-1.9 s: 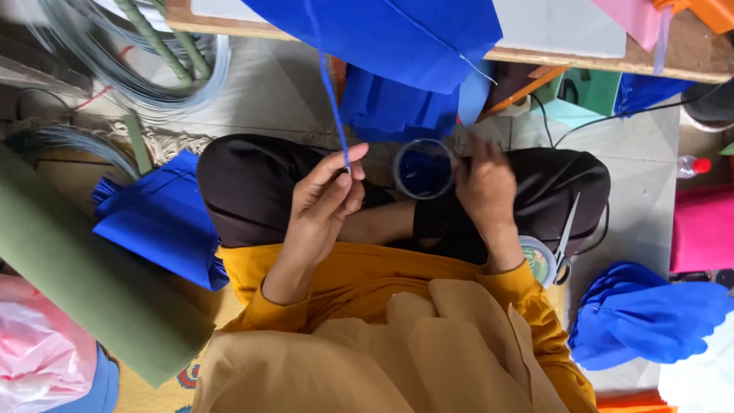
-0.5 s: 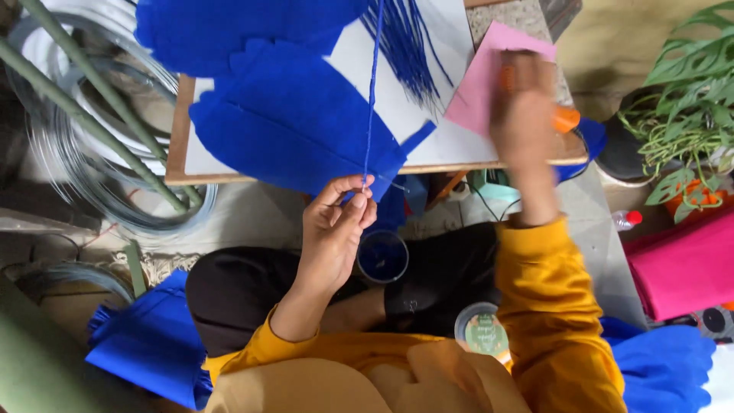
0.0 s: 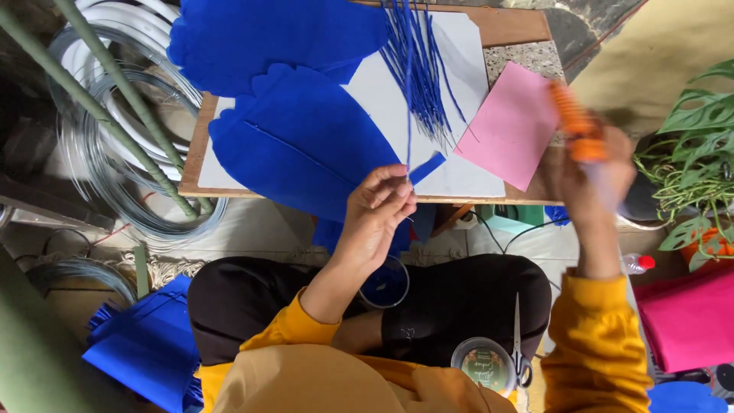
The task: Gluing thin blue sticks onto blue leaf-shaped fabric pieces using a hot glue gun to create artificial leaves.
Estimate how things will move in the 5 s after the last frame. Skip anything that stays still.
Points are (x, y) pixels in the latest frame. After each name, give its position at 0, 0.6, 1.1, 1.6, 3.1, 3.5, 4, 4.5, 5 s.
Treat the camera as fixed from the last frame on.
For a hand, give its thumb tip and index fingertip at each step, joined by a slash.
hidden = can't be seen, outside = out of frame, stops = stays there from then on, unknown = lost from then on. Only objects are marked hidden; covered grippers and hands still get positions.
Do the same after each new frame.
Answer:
thin blue-wrapped wire stick: (409, 83) (455, 96) (453, 98) (437, 102) (446, 110) (446, 109) (452, 110) stops
orange hot glue gun: (578, 126) (506, 236) (497, 239) (492, 240) (469, 240) stops
left hand: (408, 191)/(406, 172) (430, 196)/(425, 186) (428, 196)/(424, 186) (412, 206)/(409, 197) (412, 208)/(408, 198) stops
right hand: (570, 146)/(592, 117) (486, 245)/(494, 242) (480, 247)/(490, 245) (472, 246)/(483, 248) (462, 245)/(477, 249) (462, 246)/(478, 251) stops

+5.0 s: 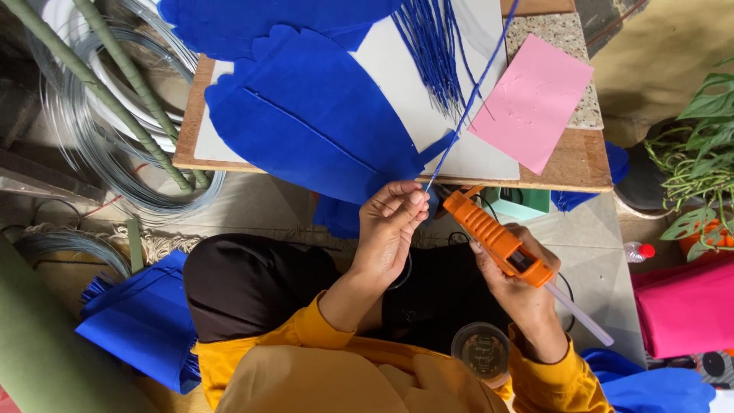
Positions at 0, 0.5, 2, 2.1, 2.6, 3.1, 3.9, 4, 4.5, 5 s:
thin blue-wrapped wire stick: (476, 89) (474, 91) (473, 93) (472, 94) (471, 93) (471, 96) (378, 100) (377, 101) (328, 99) (394, 107)
orange hot glue gun: (495, 236) (489, 241) (482, 240) (478, 243) (481, 239) (503, 231) (531, 113) stops
small blue fabric strip: (437, 147) (437, 147) (437, 147) (437, 147) (437, 147) (437, 147) (437, 147) (437, 147) (423, 153) (402, 185)
left hand: (420, 196)/(418, 186) (418, 196)/(416, 187) (410, 194)/(408, 185) (408, 194)/(407, 185) (408, 195)/(406, 187) (406, 198)/(405, 191) (361, 216)/(362, 207) (355, 216)/(357, 208) (356, 213)/(358, 203) (374, 232)/(364, 206)
right hand: (476, 238)/(495, 247) (473, 242)/(490, 250) (469, 241)/(486, 246) (466, 242)/(483, 251) (470, 241)/(488, 248) (483, 227)/(497, 235) (549, 152)/(565, 94) (575, 141)/(578, 94) (436, 154)/(435, 148) (389, 191)/(393, 158)

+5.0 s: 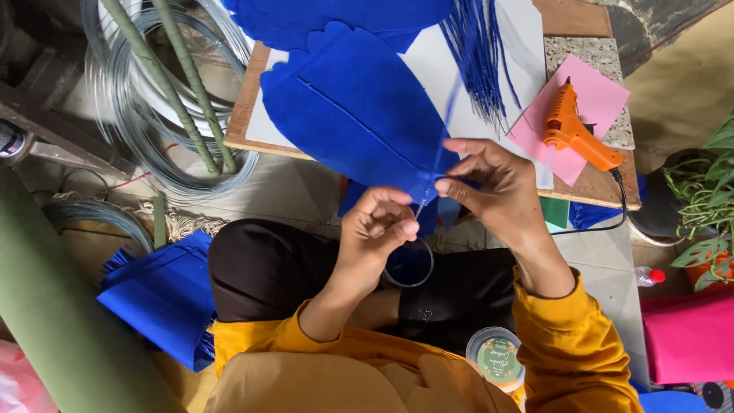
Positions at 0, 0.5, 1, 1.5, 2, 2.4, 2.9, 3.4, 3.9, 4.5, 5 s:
thin blue-wrapped wire stick: (451, 106) (455, 105) (457, 106) (455, 108) (456, 108) (448, 110) (452, 108) (474, 112) (395, 137) (403, 152) (403, 155)
small blue fabric strip: (450, 180) (439, 206) (431, 208) (435, 211) (429, 211) (446, 212) (444, 211) (450, 213) (435, 234) (416, 244) (436, 246)
left hand: (417, 224)/(409, 198) (418, 228)/(416, 202) (419, 229)/(418, 200) (418, 231)/(419, 205) (417, 229)/(419, 210) (413, 226)/(417, 209) (406, 220)/(416, 207) (407, 219)/(418, 213) (401, 211)/(410, 192) (409, 220)/(410, 212) (413, 227)/(412, 219)
right hand: (437, 185)/(444, 154) (431, 215)/(433, 196) (436, 212)/(439, 189) (439, 214)/(444, 166) (433, 213)/(447, 149) (432, 218)/(433, 168) (430, 211)/(421, 201) (420, 202)/(422, 201) (412, 228)/(409, 232) (420, 235)/(409, 247) (412, 245)/(410, 247)

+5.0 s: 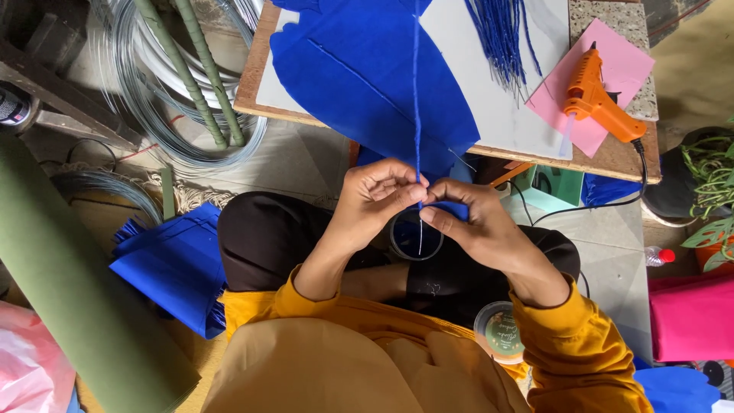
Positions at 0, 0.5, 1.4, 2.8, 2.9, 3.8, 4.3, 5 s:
thin blue-wrapped wire stick: (417, 117) (418, 120) (402, 114) (395, 119) (395, 120) (416, 133) (391, 127) (425, 126)
small blue fabric strip: (450, 210) (449, 210) (458, 214) (451, 219) (452, 219) (450, 214) (454, 225) (461, 220)
left hand: (426, 191)/(425, 184) (421, 193)/(419, 185) (430, 197)/(428, 192) (432, 185)/(420, 182) (432, 184)/(420, 184) (431, 201)/(427, 195) (433, 195)/(430, 188) (442, 188)/(439, 184)
right hand: (424, 212)/(422, 214) (423, 208)/(420, 205) (426, 210)/(427, 207) (430, 206)/(434, 199) (432, 199)/(434, 195) (441, 209)/(436, 211) (440, 203)/(440, 203) (441, 206)/(443, 202)

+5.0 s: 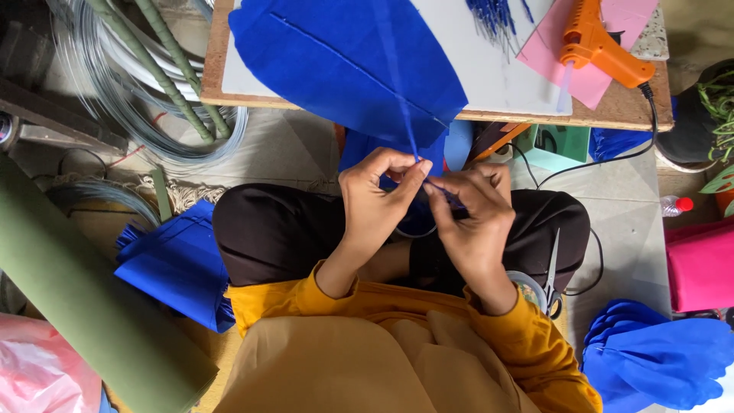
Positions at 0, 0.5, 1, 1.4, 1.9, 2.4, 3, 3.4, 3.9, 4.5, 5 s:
thin blue-wrapped wire stick: (400, 98) (432, 75) (422, 6) outside outside outside outside outside (467, 1) (479, 5) (479, 2)
orange hot glue gun: (595, 41) (595, 41) (584, 39) outside outside (616, 28) outside (710, 83) (587, 146) (583, 151) (583, 153)
small blue fabric strip: (448, 197) (469, 174) (471, 88) (483, 70) (483, 51) (497, 67) (491, 72) (493, 66) (514, 82) (523, 89) (526, 90)
pink paper sheet: (599, 29) (599, 29) (599, 29) (682, 9) outside (627, 10) stops
left hand: (426, 164)/(421, 160) (443, 154)/(442, 145) (440, 77)/(442, 69) (451, 61)/(451, 53) (451, 47)/(448, 41) (468, 61)/(464, 58) (461, 67)/(457, 63) (464, 60)/(460, 57) (486, 73)/(486, 67) (494, 81)/(494, 75) (496, 82)/(495, 77)
right hand: (426, 184)/(428, 180) (455, 163)/(454, 164) (586, 74)/(615, 28) (704, 60)/(714, 41) outside (611, 59)/(636, 37) (725, 4)/outside (654, 108)/(663, 88) (565, 166)/(555, 168) (563, 175)/(557, 184) (564, 176)/(562, 189)

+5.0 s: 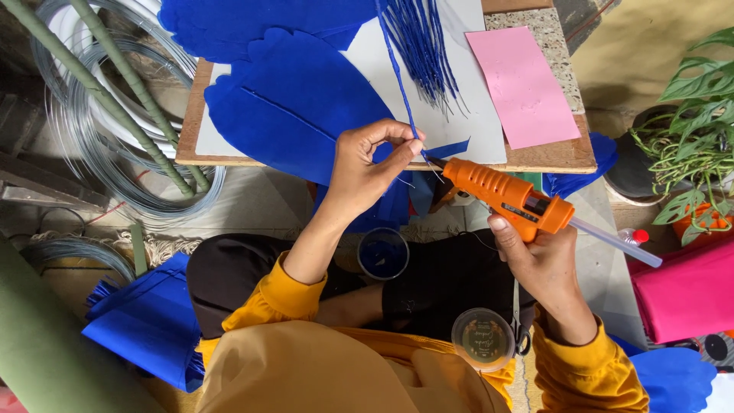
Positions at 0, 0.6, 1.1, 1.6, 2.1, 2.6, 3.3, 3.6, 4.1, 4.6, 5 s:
thin blue-wrapped wire stick: (400, 84) (397, 85) (397, 84) (404, 88) (392, 77) (411, 89) (370, 91) (355, 96) (352, 94) (347, 101) (367, 105)
orange hot glue gun: (508, 197) (510, 201) (511, 202) (551, 174) (557, 96) (543, 117) stops
small blue fabric strip: (447, 149) (444, 146) (445, 149) (446, 154) (440, 147) (458, 154) (451, 184) (450, 188) (438, 180) (454, 188) (449, 193)
left hand: (422, 143)/(421, 139) (421, 141)/(420, 137) (421, 145)/(420, 138) (428, 148)/(427, 143) (422, 140)/(421, 139) (431, 148)/(429, 149) (417, 160)/(410, 157) (420, 162)/(410, 162) (417, 160)/(408, 161) (421, 169)/(420, 162) (417, 172)/(409, 178)
right hand: (497, 218)/(498, 229) (497, 219)/(500, 238) (496, 221)/(505, 236) (541, 203)/(510, 184) (567, 123)/(575, 85) (500, 175)/(481, 151) (441, 175)/(432, 177) (436, 180)/(428, 181) (414, 189)/(428, 162) (443, 176)/(429, 188) (435, 183)/(425, 186)

